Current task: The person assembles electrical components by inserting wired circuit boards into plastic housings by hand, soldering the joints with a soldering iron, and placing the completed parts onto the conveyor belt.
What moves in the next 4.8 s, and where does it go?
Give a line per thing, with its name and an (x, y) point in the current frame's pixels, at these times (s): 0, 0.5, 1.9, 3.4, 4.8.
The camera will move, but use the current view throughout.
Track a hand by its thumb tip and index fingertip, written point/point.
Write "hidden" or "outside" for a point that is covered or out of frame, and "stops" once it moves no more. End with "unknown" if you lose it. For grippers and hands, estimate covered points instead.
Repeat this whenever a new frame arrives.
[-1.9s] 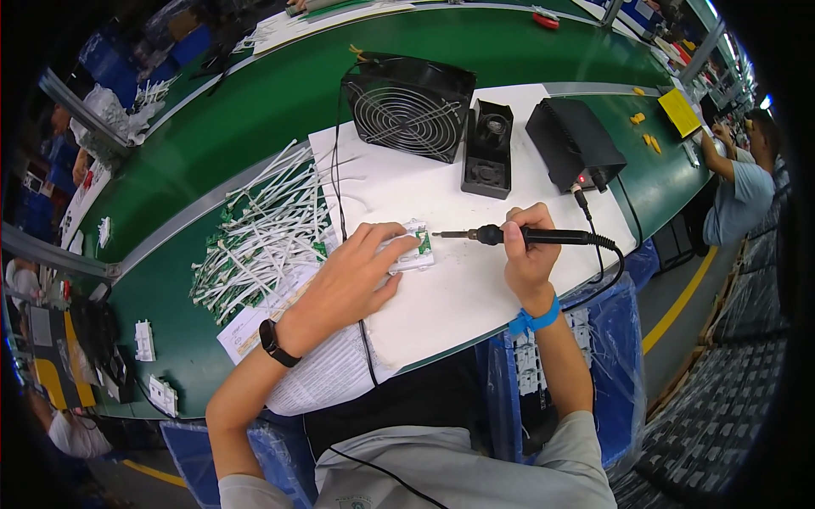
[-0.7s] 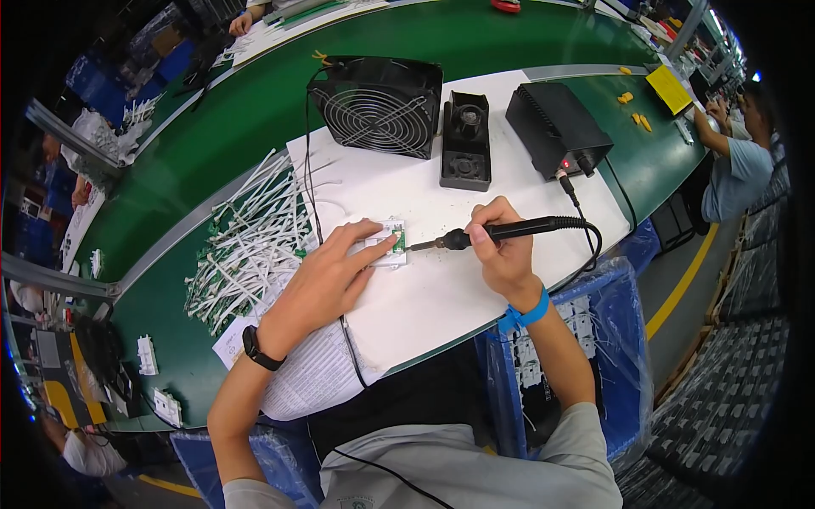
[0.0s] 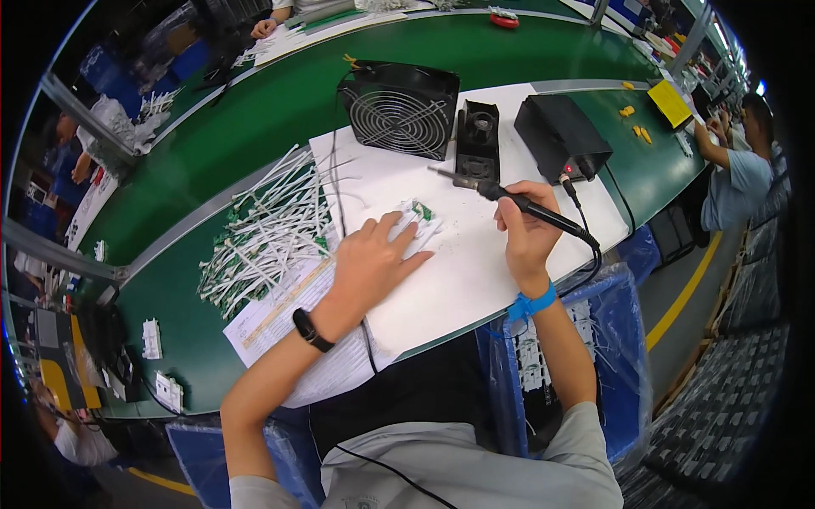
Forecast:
black soldering iron: (512, 199) (491, 218) (500, 220) (523, 217) (483, 119)
white plastic housing with wired board: (415, 225) (404, 245) (388, 246) (379, 245) (159, 201)
left hand: (421, 254)/(416, 226) (424, 265)/(416, 231) (426, 264)/(417, 231) (428, 264)/(419, 231) (226, 172)/(209, 167)
right hand: (495, 199)/(507, 189) (474, 203)/(486, 204) (486, 206)/(494, 209) (519, 197)/(524, 203) (446, 244)/(450, 241)

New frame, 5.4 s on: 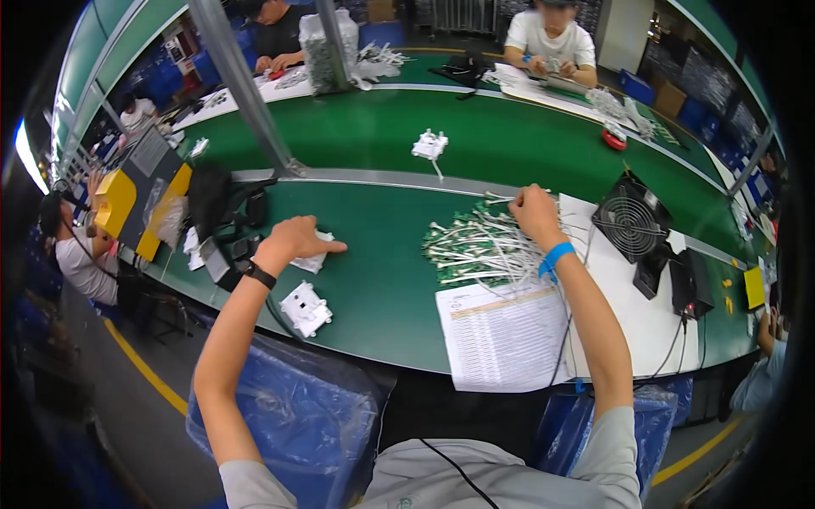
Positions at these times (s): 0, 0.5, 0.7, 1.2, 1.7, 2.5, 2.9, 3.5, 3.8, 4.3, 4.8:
black soldering iron: (663, 252) (663, 252) (663, 252) (663, 252) (663, 252) (663, 252) (665, 255) (690, 310) (662, 310) (651, 315) (649, 315)
white plastic housing: (312, 251) (368, 224) (434, 215) (520, 240) (545, 284) (591, 262) (596, 307) (610, 307) (611, 308) (609, 301) (608, 300)
small green circuit board with white wire: (513, 200) (535, 176) (501, 209) (538, 245) (550, 270) (590, 252) (597, 295) (609, 305) stops
left hand: (341, 247)/(310, 226) (374, 243)/(369, 195) (433, 209)/(423, 173) (498, 212)/(509, 216) (529, 255)/(530, 257) (584, 247)/(576, 248) (595, 297)/(588, 275) (604, 310)/(609, 288) (591, 325)/(606, 309) (581, 314)/(601, 305) (581, 314)/(601, 305)
right hand: (515, 200)/(520, 202) (536, 179)/(536, 176) (514, 213)/(514, 209) (544, 249)/(542, 251) (553, 264)/(547, 258) (579, 291)/(580, 280) (651, 268)/(656, 277) (692, 303)/(691, 302) (661, 301)/(662, 304) (646, 303)/(647, 309) (640, 304)/(644, 309)

